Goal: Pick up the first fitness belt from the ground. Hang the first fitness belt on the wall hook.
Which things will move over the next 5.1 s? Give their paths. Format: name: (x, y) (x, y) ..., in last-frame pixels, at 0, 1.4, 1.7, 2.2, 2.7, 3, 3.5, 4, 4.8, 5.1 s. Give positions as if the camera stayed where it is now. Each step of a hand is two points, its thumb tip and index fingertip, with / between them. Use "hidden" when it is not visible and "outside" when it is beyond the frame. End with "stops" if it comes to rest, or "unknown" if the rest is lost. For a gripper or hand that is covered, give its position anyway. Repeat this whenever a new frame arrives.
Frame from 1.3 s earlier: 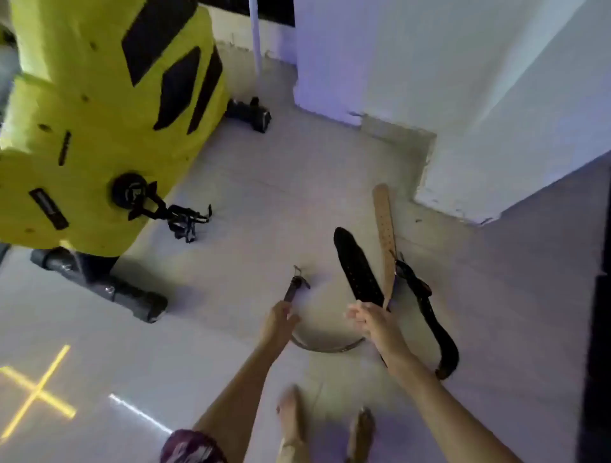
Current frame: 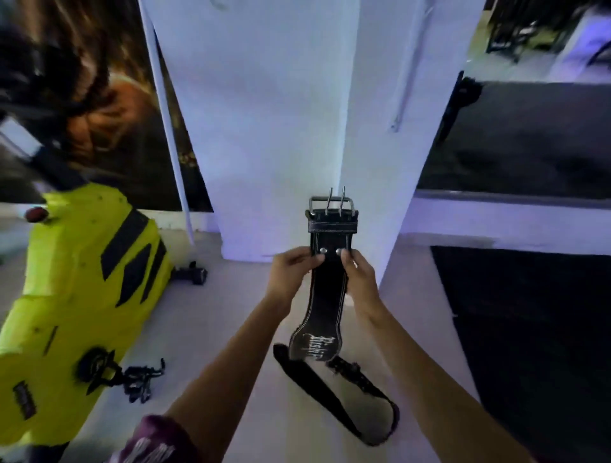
black Rishi Fitness leather belt: (322, 320) (479, 264) (490, 247) (514, 262) (515, 251) (510, 253) (524, 308) (513, 289) (503, 336) (509, 338)
left hand: (323, 263)/(325, 257) (523, 95)/(527, 72) (582, 18)/outside (603, 22)/outside (480, 233)/(485, 221) (440, 282)/(427, 270) (608, 92)/(595, 79) outside (472, 297)/(464, 303) (541, 144)/(528, 140)
right hand: (339, 253)/(328, 255) outside (497, 177)/(499, 199) (529, 231)/(519, 240) outside outside (594, 121)/(581, 106) (514, 237)/(525, 236) (572, 130)/(589, 110) (569, 150)/(565, 132)

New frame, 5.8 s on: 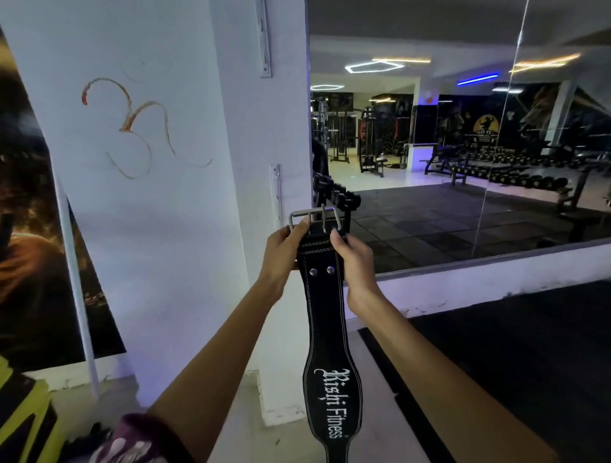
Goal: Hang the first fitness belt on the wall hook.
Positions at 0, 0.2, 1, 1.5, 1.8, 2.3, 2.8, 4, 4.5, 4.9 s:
black Rishi Fitness leather belt: (330, 372) (323, 383) (313, 225) (270, 128) (273, 115) (272, 115) (271, 128) (285, 160) stops
left hand: (306, 218)/(315, 232) (291, 217)/(303, 233) (260, 97)/(277, 131) (249, 32)/(258, 61) (246, 17)/(251, 36) (256, 31)/(256, 38) (259, 29)/(256, 38) (261, 270)/(262, 269) (210, 449)/(214, 453) outside
right hand: (331, 230)/(322, 240) (308, 214)/(306, 227) (313, 98)/(311, 131) (285, 31)/(281, 52) (279, 18)/(278, 33) (266, 34)/(267, 34) (265, 28)/(265, 36) (301, 255)/(299, 264) (247, 399)/(243, 416) (298, 461)/outside

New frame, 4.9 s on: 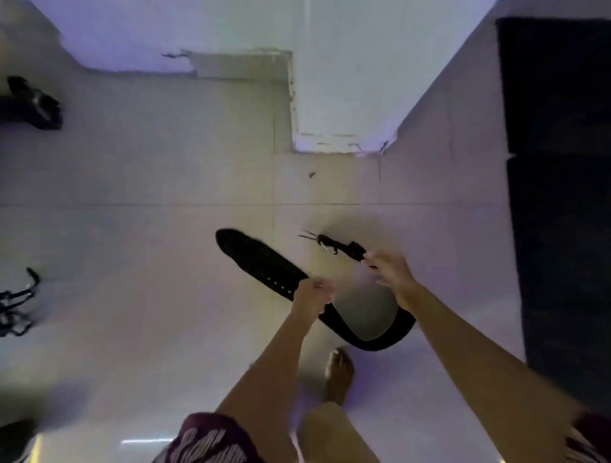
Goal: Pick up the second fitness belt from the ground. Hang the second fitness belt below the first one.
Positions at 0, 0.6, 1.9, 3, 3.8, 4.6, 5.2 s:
wide black USI belt: (363, 342) (378, 336) hidden hidden hidden hidden hidden
left hand: (329, 288)/(336, 291) (354, 265)/(354, 268) unknown
right hand: (365, 258)/(361, 261) (366, 278)/(356, 271) unknown

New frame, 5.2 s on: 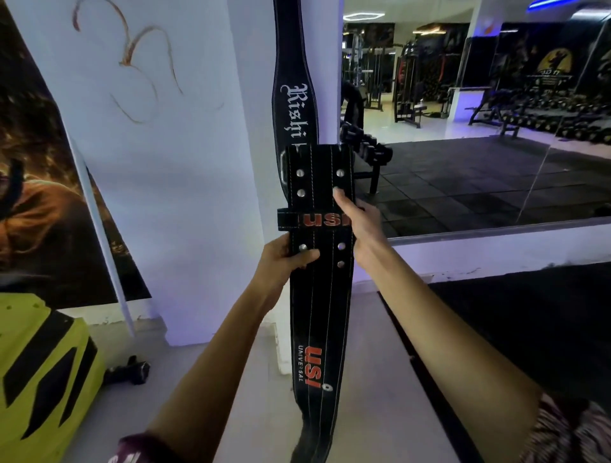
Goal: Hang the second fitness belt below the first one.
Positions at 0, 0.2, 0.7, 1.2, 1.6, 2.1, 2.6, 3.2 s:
wide black USI belt: (320, 301) (319, 299) (311, 299) (314, 312) (295, 309) (283, 116) outside outside
left hand: (317, 256)/(318, 242) (302, 295)/(309, 277) (288, 190)/(299, 187) (293, 197)/(305, 213) (252, 186)/(263, 211) outside outside outside
right hand: (330, 189)/(327, 197) (331, 201)/(327, 206) (323, 178)/(313, 186) (333, 190)/(316, 201) (298, 195)/(292, 197) outside outside outside

